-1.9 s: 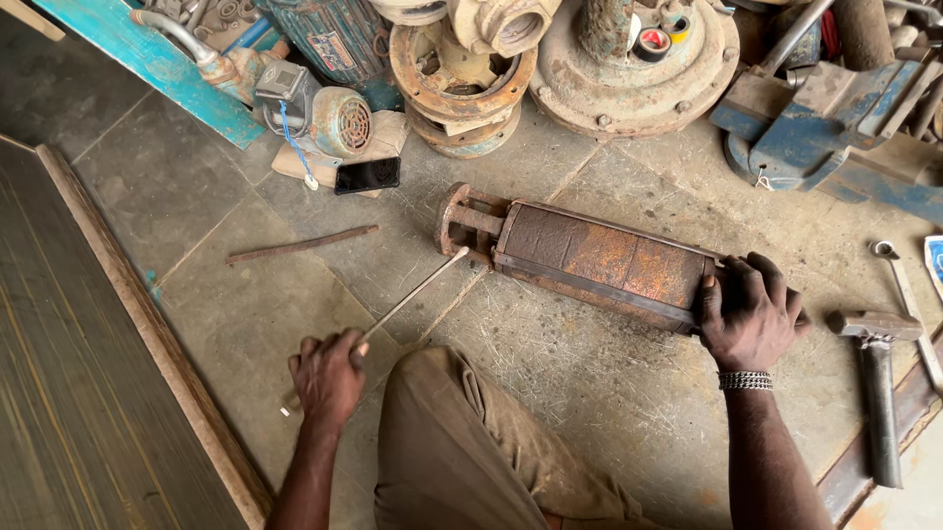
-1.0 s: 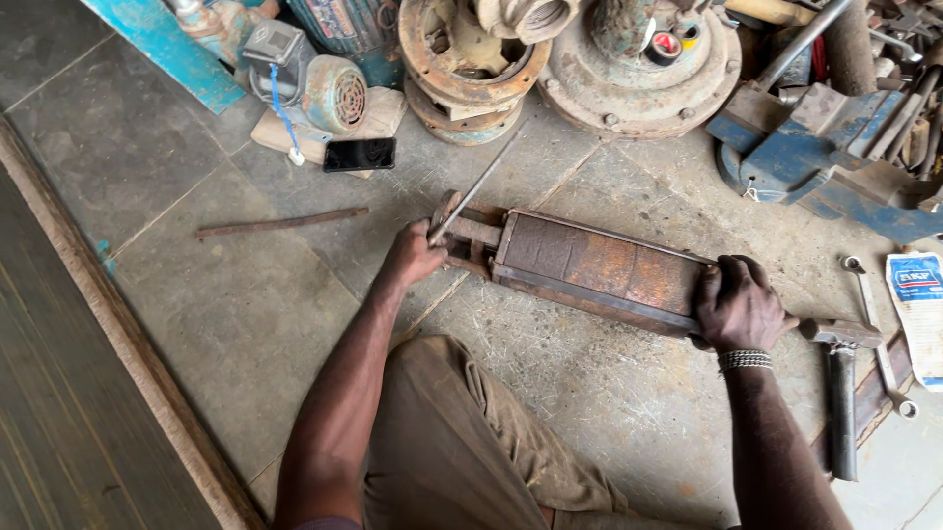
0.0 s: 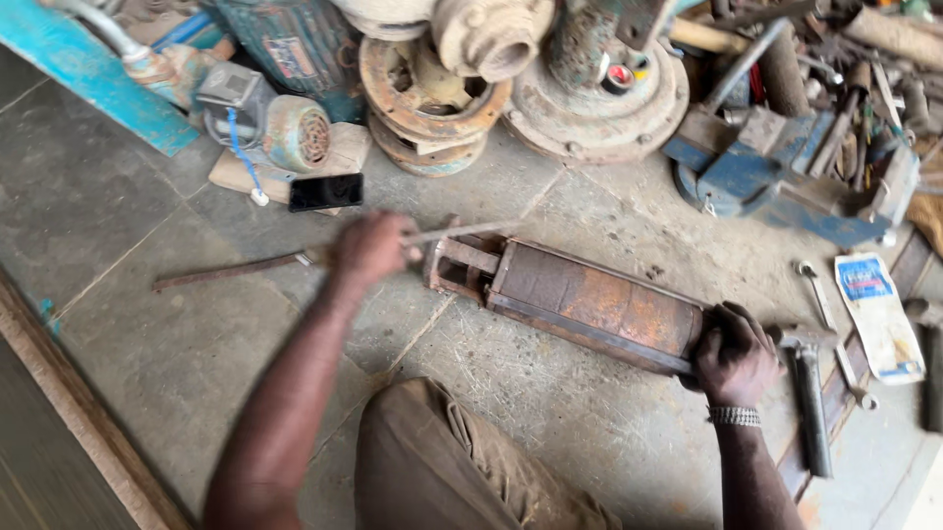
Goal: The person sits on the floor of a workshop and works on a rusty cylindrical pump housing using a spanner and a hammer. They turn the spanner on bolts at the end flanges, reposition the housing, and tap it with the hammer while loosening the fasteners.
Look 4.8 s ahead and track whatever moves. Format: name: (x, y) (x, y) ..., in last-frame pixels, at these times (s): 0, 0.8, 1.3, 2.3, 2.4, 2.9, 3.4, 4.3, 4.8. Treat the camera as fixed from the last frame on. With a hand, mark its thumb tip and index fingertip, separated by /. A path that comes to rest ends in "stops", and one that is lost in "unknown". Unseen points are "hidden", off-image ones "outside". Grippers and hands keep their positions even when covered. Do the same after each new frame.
rusty cylindrical pump housing: (586, 302) (581, 320) (575, 329) (578, 316) (580, 310) (574, 286) (565, 279) (549, 276) (547, 274)
long wooden-handled screwdriver: (408, 240) (484, 137) (474, 191) (468, 240) (473, 236) (483, 225) stops
steel ring spanner: (834, 334) (834, 334) (834, 334) (834, 334) (834, 334) (834, 334) (834, 334) (834, 334) (805, 315)
left hand: (409, 260)/(410, 248) (456, 136)/(456, 134) (448, 190)/(454, 187) (461, 203)/(466, 187) (479, 184)/(485, 170) (548, 319)/(558, 226) (578, 336)/(604, 239) (644, 358)/(664, 267) (639, 355)/(660, 266)
right hand: (716, 332)/(715, 309) (704, 357)/(706, 336) (697, 368)/(702, 348) (707, 349)/(705, 329) (710, 337)/(706, 319) (702, 293)/(698, 288) (696, 288)/(693, 283) (801, 378)/(821, 366) (825, 338)/(822, 347)

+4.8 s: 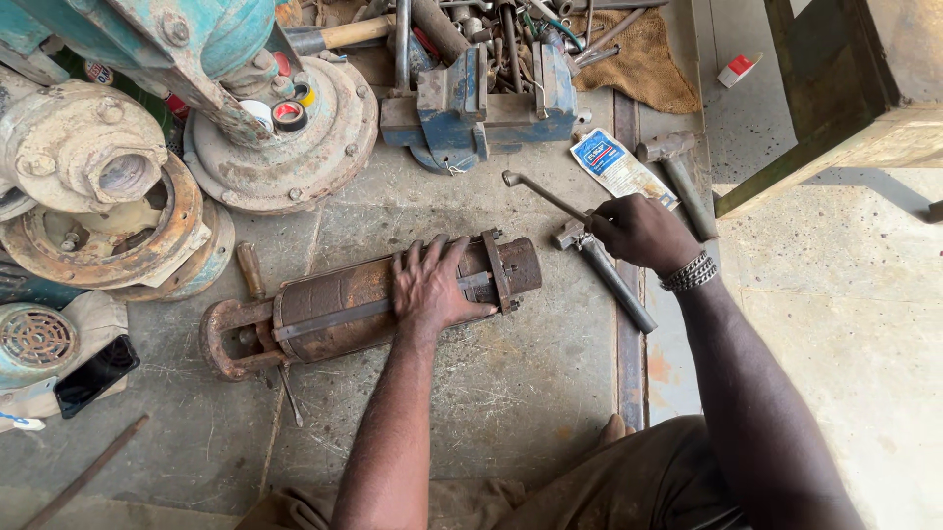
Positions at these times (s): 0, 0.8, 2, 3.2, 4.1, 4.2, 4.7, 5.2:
rusty cylindrical pump housing: (371, 305) (377, 304) (377, 305) (376, 304) (383, 303) (387, 305) (394, 304) (385, 304)
steel ring spanner: (572, 211) (579, 246) (591, 148) (546, 190) (545, 225) (539, 212) (525, 148) (556, 239)
left hand: (490, 320)/(462, 235) (501, 314)/(474, 231) (497, 319)/(472, 235) (493, 317)/(469, 233) (502, 318)/(476, 234) (507, 318)/(479, 232) (515, 318)/(484, 231) (504, 318)/(476, 231)
right hand: (593, 221)/(600, 227) (559, 239)/(558, 247) (563, 176)/(561, 177) (548, 192)/(542, 178) (513, 219)/(527, 232) (510, 215)/(524, 225) (510, 149)/(523, 171) (540, 233)/(540, 235)

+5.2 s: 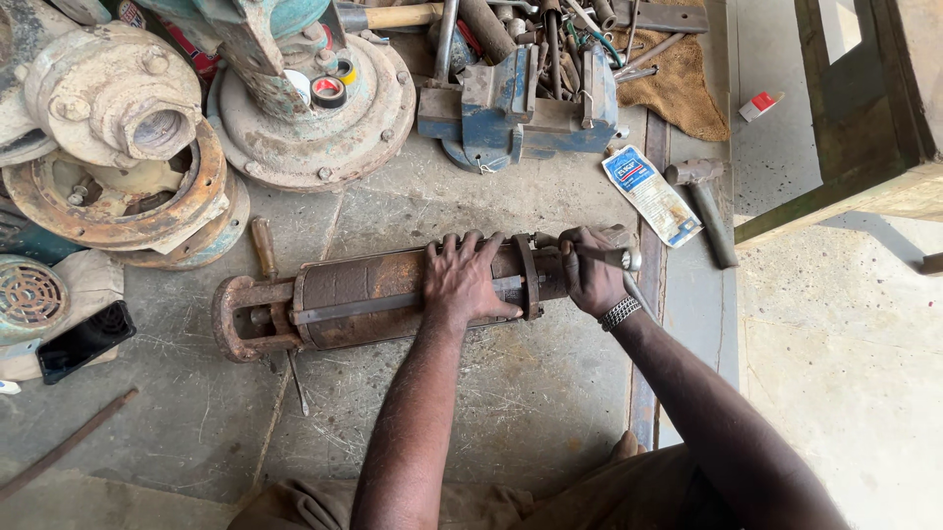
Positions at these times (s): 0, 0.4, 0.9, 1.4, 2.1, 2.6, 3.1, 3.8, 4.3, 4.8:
steel ring spanner: (581, 250) (579, 242) (563, 181) (548, 159) (592, 211) (586, 260) (585, 224) (589, 153) (588, 259) (583, 205)
right hand: (566, 243)/(564, 244) (560, 237)/(557, 240) (541, 191)/(545, 210) (530, 156)/(541, 181) (572, 212)/(575, 221) (565, 251)/(565, 246) (560, 229)/(564, 227) (566, 161)/(577, 180) (570, 243)/(571, 242) (564, 207)/(561, 218)

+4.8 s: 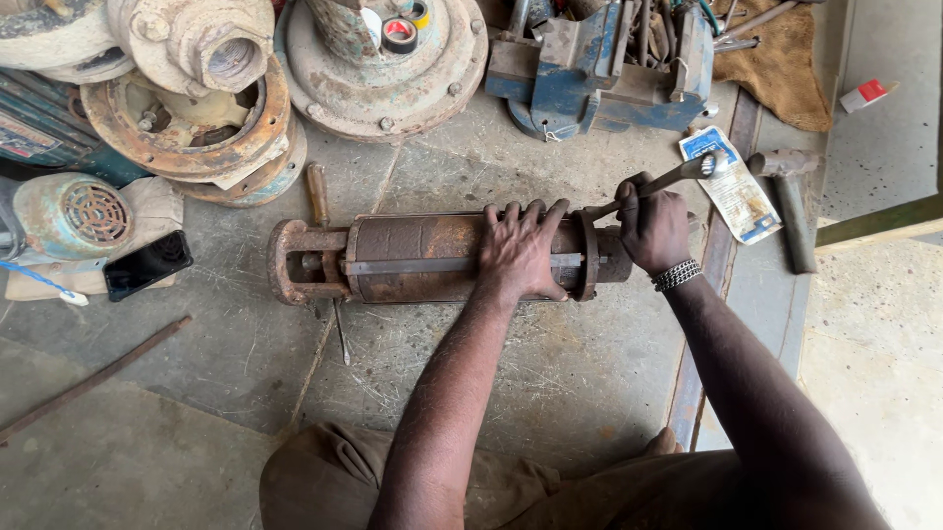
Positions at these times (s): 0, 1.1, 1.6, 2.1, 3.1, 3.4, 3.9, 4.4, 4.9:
rusty cylindrical pump housing: (448, 258) (455, 256) (461, 257) (469, 255) (472, 250) (437, 254) (430, 248) (438, 252) (443, 254)
steel ring spanner: (651, 187) (648, 124) (651, 127) (661, 127) (662, 117) (724, 213) (627, 339) (628, 338) (647, 160)
left hand: (561, 305)/(560, 199) (570, 305)/(568, 208) (573, 305)/(585, 204) (585, 300)/(589, 214) (579, 301)/(578, 205) (547, 300)/(547, 209) (537, 293)/(543, 205) (551, 296)/(557, 208) (555, 301)/(560, 210)
right hand: (630, 187)/(624, 198) (619, 133)/(621, 161) (630, 125)/(641, 160) (643, 117)/(648, 134) (636, 151)/(649, 177) (660, 222)/(660, 229) (606, 283)/(609, 270) (613, 283)/(617, 275) (604, 175)/(615, 212)

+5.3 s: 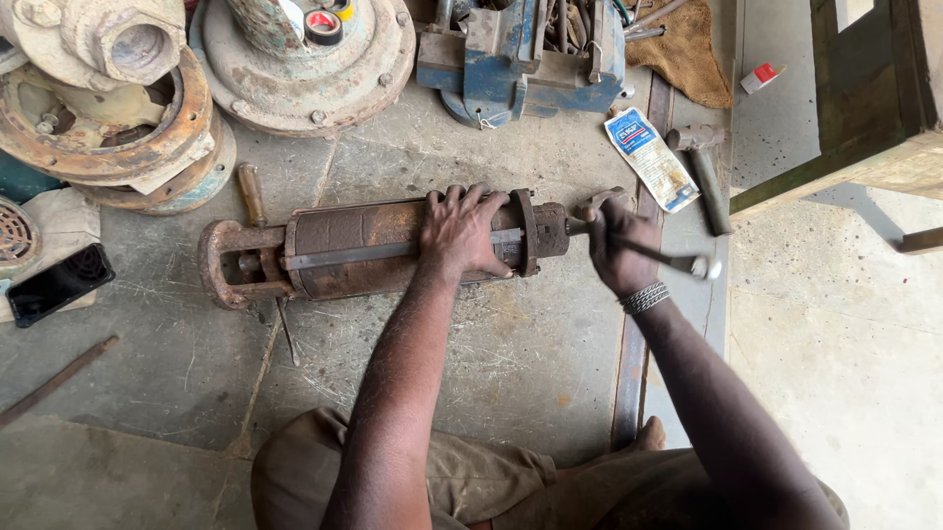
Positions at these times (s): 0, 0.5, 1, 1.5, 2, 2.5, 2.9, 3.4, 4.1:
rusty cylindrical pump housing: (386, 247) (389, 245) (395, 249) (397, 247) (396, 242) (399, 244) (400, 244) (409, 242) (416, 251)
steel ring spanner: (639, 247) (598, 297) (620, 272) (633, 136) (599, 296) (598, 289) (608, 287) (616, 284) (580, 139)
right hand: (590, 206)/(597, 228) (552, 243)/(567, 251) (591, 212)/(585, 241) (604, 116)/(609, 159) (587, 261)/(590, 269) (572, 258)/(578, 267) (583, 253)/(582, 256) (674, 296)/(656, 291) (569, 27)/(594, 38)

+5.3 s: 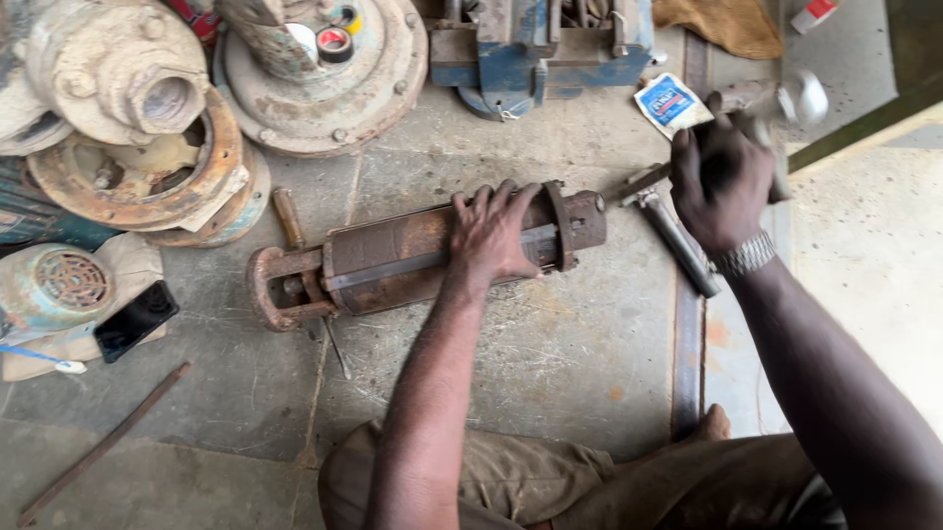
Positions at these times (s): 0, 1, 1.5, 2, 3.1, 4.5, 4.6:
steel ring spanner: (707, 150) (611, 327) (636, 245) (628, 311) (645, 238) (614, 223) (609, 211)
left hand: (541, 279)/(534, 180) (525, 272)/(515, 177) (533, 272)/(524, 179) (530, 269)/(522, 174) (534, 271)/(521, 179) (512, 290)/(522, 201) (513, 285)/(523, 198)
right hand: (683, 134)/(693, 157) (595, 350)/(605, 329) (607, 229)/(618, 250) (606, 317)/(617, 308) (618, 218)/(628, 236) (591, 217)/(589, 209) (585, 201)/(590, 212)

